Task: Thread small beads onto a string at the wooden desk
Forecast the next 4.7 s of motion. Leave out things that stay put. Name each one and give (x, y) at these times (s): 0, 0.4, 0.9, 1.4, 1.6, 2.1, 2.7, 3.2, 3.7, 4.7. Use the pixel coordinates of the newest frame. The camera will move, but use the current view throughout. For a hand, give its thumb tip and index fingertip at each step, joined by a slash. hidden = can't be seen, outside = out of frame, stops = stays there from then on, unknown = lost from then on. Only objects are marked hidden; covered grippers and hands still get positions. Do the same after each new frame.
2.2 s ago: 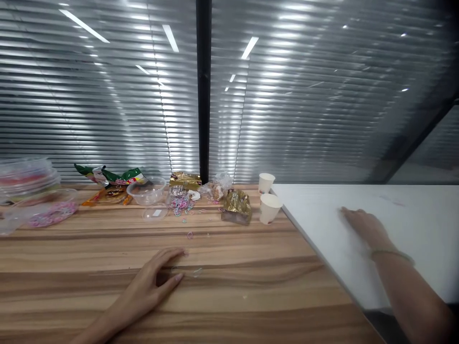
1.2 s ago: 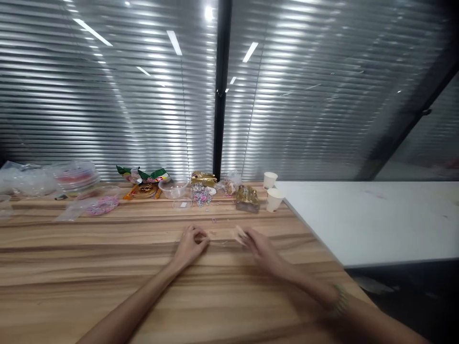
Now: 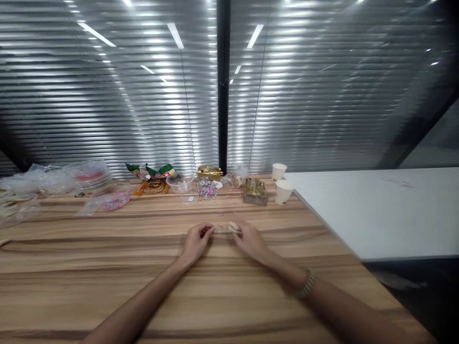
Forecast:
small beige spool-like piece: (232, 227) (232, 231) (231, 230) (234, 226) (229, 225) (223, 238) (223, 237) (223, 237) (220, 233) (226, 228)
string of small pink and purple beads: hidden hidden hidden (221, 241) (217, 234) (218, 235) (218, 234) (220, 236) (217, 232) (228, 234)
left hand: (215, 228)/(217, 231) (212, 228)/(214, 224) (224, 235)/(225, 238) (225, 236)/(230, 233) (219, 230)/(221, 225) (220, 234)/(221, 230) (219, 234)/(222, 230) (222, 237)/(224, 233) (220, 233)/(221, 228) (227, 242)/(232, 247)
right hand: (237, 233)/(232, 229) (233, 236)/(232, 235) (226, 234)/(228, 237) (229, 228)/(231, 232) (226, 231)/(223, 229) (222, 241)/(213, 240) (219, 246)/(214, 237) (220, 246)/(217, 231) (227, 239)/(220, 234) (232, 228)/(231, 234)

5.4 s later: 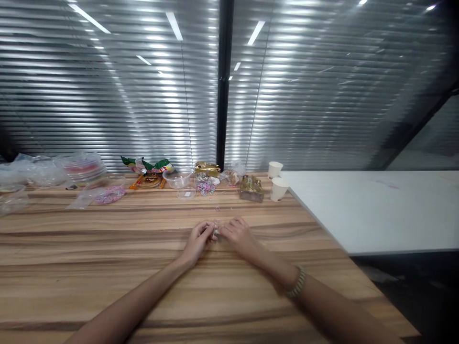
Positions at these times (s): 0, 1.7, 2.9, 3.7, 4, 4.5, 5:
small beige spool-like piece: (216, 231) hidden (229, 224) stops
string of small pink and purple beads: (214, 232) (220, 223) (218, 227) (218, 227) stops
left hand: (216, 225)/(217, 231) (217, 232)/(223, 226) (217, 229)/(220, 225) (217, 229)/(220, 224) (218, 231)/(220, 232) (221, 235)/(223, 236) (218, 228)/(224, 227)

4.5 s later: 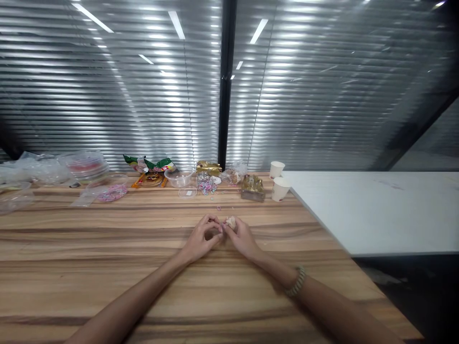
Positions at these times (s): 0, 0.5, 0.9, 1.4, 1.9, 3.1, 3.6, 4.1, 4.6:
small beige spool-like piece: (231, 223) (228, 223) (227, 221) (221, 234) (218, 227) (217, 231) (227, 220) (223, 221) (216, 229)
left hand: (222, 234)/(224, 235) (219, 227)/(225, 226) (215, 224)/(215, 220) (221, 235)/(222, 227) (219, 229)/(220, 220) (223, 238)/(225, 226) (223, 229)/(229, 231) (218, 223)/(218, 233) (216, 223)/(217, 228)
right hand: (225, 224)/(226, 229) (221, 226)/(222, 227) (225, 222)/(222, 232) (220, 238)/(220, 250) (220, 232)/(219, 240) (222, 235)/(215, 237) (229, 222)/(226, 230) (226, 221)/(223, 232) (222, 232)/(216, 236)

